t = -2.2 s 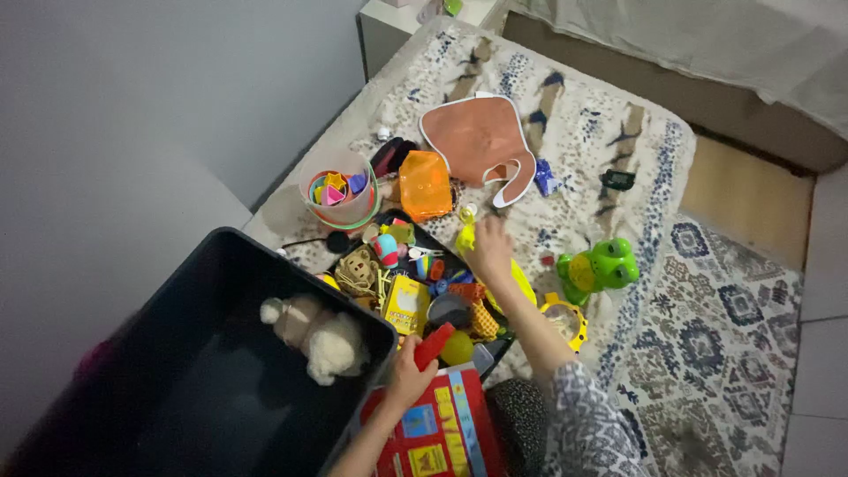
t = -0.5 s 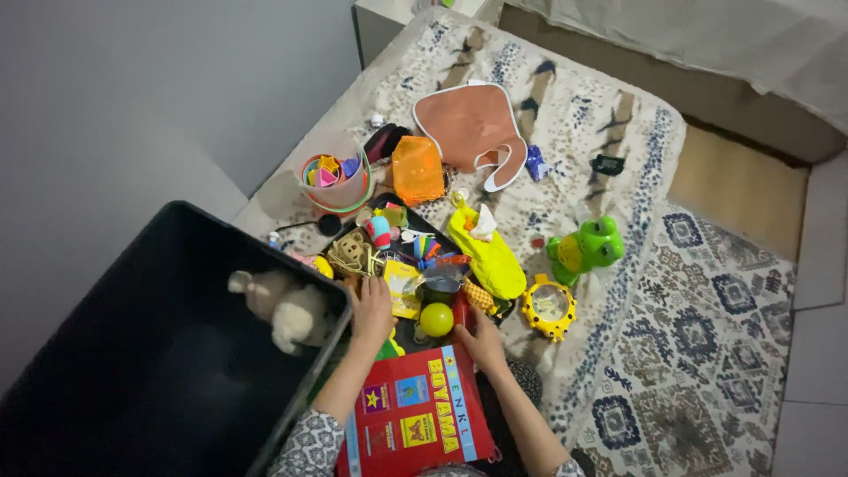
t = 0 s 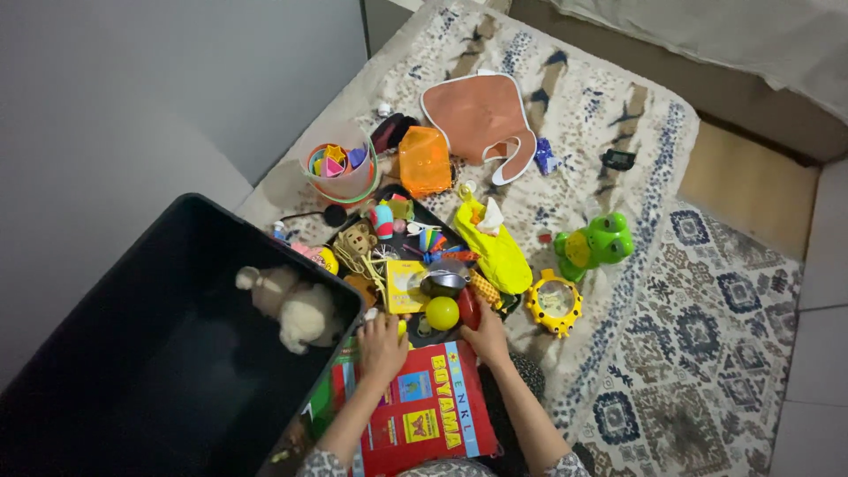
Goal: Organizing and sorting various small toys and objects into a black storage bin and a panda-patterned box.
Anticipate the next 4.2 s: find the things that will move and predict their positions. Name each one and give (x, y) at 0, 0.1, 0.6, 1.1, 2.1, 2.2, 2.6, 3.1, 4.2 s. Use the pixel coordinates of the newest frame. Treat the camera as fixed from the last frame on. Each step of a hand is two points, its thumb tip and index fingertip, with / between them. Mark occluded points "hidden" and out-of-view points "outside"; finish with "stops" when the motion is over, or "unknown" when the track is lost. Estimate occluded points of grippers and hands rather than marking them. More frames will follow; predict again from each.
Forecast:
red plastic toy handle: (468, 307) (468, 309) (470, 307) (474, 307) (466, 315) (459, 320) (460, 362) (462, 355) (450, 368)
yellow spiral caterpillar toy: (401, 331) (404, 343) (409, 343) (430, 338) (436, 331) (428, 325) (409, 298) (424, 293) (447, 316)
left hand: (404, 336)/(389, 314) (398, 337)/(390, 329) (405, 323)/(397, 317) (410, 345)/(408, 333) (443, 331)/(447, 312) (435, 321)/(443, 314) (421, 295)/(433, 302) (422, 309)/(445, 302) (462, 340)/(459, 313)
right hand: (463, 329)/(479, 296) (464, 329)/(479, 296) (464, 326)/(480, 296) (463, 322)/(479, 296) (446, 337)/(456, 310) (451, 338)/(467, 305) (456, 383)/(473, 351) (459, 373)/(464, 344) (436, 391)/(428, 364)

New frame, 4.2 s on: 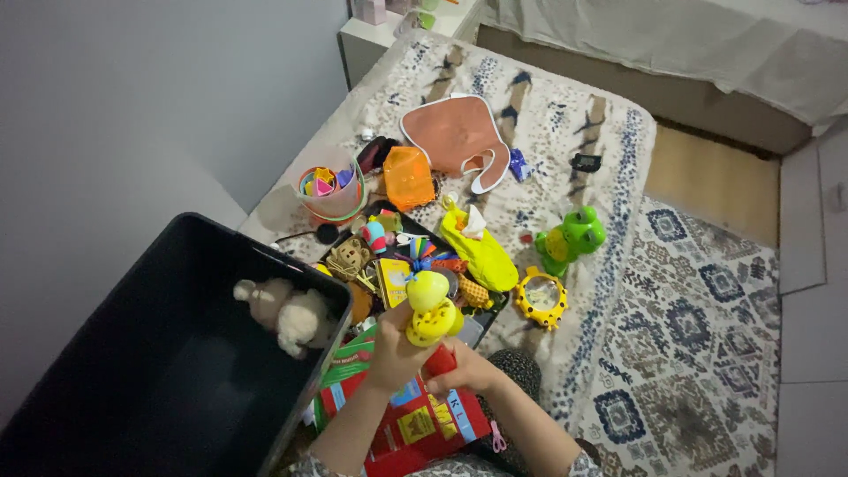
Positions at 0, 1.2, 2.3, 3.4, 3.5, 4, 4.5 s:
red plastic toy handle: (439, 363) (421, 340) (430, 372) (434, 370) (427, 374) (355, 381) (252, 390)
yellow spiral caterpillar toy: (429, 309) (392, 310) (404, 340) (400, 341) (395, 344) (345, 374) (179, 332)
red coloring book: (411, 413) (411, 413) (411, 413) (411, 413) (411, 413) (415, 410) (467, 408)
left hand: (445, 328)/(439, 302) (416, 324)/(398, 306) (422, 367)/(418, 313) (414, 346)/(412, 322) (407, 346)/(403, 323) (385, 409)/(351, 341) (195, 345)/(194, 314)
right hand: (427, 386)/(418, 362) (401, 358)/(402, 333) (413, 394)/(394, 357) (414, 386)/(417, 371) (416, 389)/(415, 356) (463, 377)/(463, 336) (529, 384)/(528, 348)

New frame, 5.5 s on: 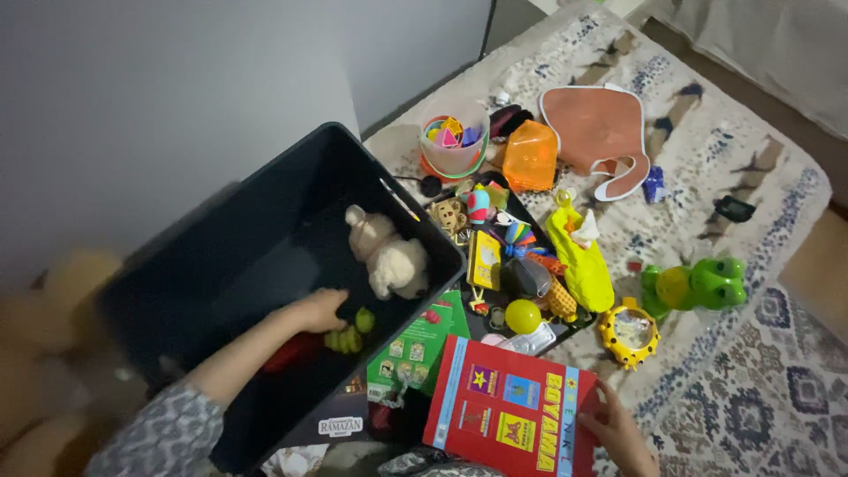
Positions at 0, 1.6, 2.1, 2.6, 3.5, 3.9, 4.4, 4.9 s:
red plastic toy handle: (289, 352) (316, 357) stops
yellow spiral caterpillar toy: (350, 334) (369, 345) stops
red coloring book: (511, 408) (482, 392) stops
large black storage bin: (278, 291) hidden (282, 283) (316, 279) (316, 279) (316, 279) (316, 279) (317, 269)
brown plush keychain: hidden (417, 248) (492, 214) (543, 266) (465, 331) (382, 342) (365, 199) (384, 210)
right hand: (579, 413)/(595, 380) (424, 259)/(418, 237) (486, 233)/(485, 212) (576, 272)/(528, 247) (496, 342)/(475, 303) (402, 388)/(402, 370) (432, 337)/(441, 312) (414, 352)/(418, 330)

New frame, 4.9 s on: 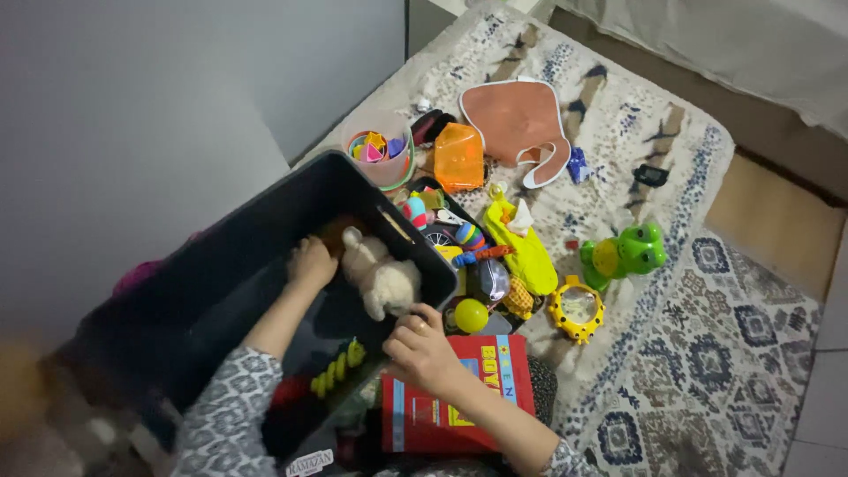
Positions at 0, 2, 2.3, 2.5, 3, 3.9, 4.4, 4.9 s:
large black storage bin: (272, 311) hidden (240, 334) (243, 324) (261, 322) stops
small yellow card box: (448, 256) (434, 291) (440, 268) (459, 243) (458, 257) (455, 302) stops
small black container with clear lid: (488, 280) (488, 280) (488, 280) (488, 280) (485, 301) (479, 341) (483, 342) (481, 403)
right hand: (389, 373)/(388, 350) (425, 299)/(420, 256) (447, 265)/(451, 260) (472, 244)/(479, 243) (444, 313)/(467, 273) (474, 377)/(485, 310) (460, 373)/(504, 320) (485, 434)/(476, 366)

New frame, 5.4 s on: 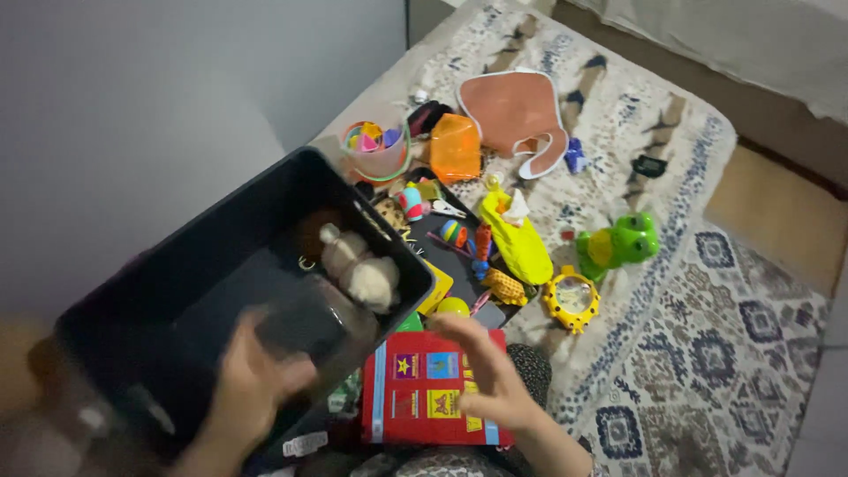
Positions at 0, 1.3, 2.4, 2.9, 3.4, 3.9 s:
small black container with clear lid: (315, 331) (422, 395) (439, 445) (419, 392) (419, 382) (436, 356)
left hand: (312, 367)/(284, 308) (419, 444)/(393, 345) (434, 470)/(455, 415) (396, 386)/(430, 362) (382, 362)/(434, 354) (404, 331)/(453, 332)
right hand: (455, 417)/(436, 328) (423, 453)/(436, 345) outside (455, 458)/(472, 414) (483, 295)/(478, 284) (464, 345)/(468, 337)

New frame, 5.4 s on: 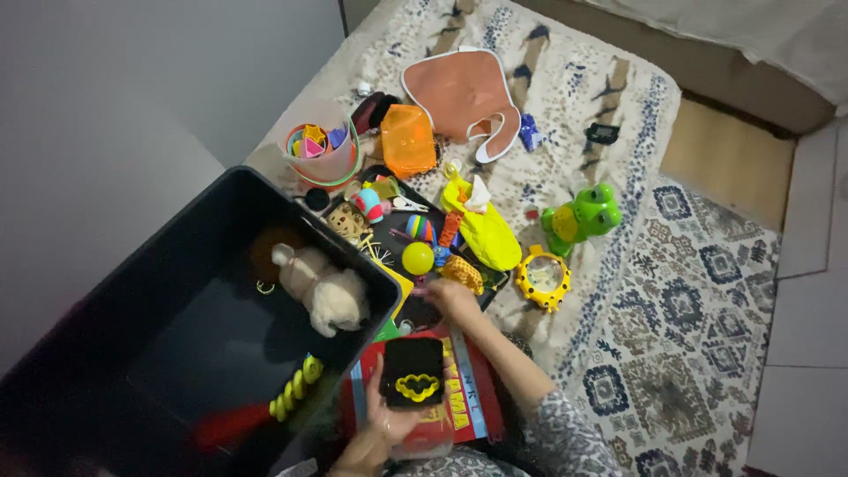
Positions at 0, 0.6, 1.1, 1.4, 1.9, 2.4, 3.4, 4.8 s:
small black container with clear lid: (413, 376) (418, 362) (439, 342) (442, 342) (426, 408) (429, 393) (436, 372) (441, 373)
yellow cookie cutter: (417, 387) (422, 373) (442, 354) (447, 356) (427, 428) (432, 410) (436, 390) (442, 390)
small pink star toy: hidden hidden (426, 343) (424, 346) (405, 413) (410, 397) (419, 375) (425, 375)
orange waffle-textured toy cone: (462, 274) (462, 274) (462, 274) (462, 274) (462, 274) (462, 274) (432, 305) (436, 315)
left hand: (376, 356)/(429, 351) (382, 336)/(437, 331) (404, 314)/(462, 316) (404, 313)/(464, 321) (390, 377)/(450, 385) (394, 362)/(453, 371) (401, 343)/(457, 350) (408, 343)/(465, 352)
right hand: (425, 302)/(427, 296) (423, 293)/(428, 286) (465, 273)/(465, 267) (413, 310)/(419, 298) (448, 271)/(453, 261) (424, 316)/(430, 308) (427, 299)/(433, 294) (483, 294)/(479, 289)

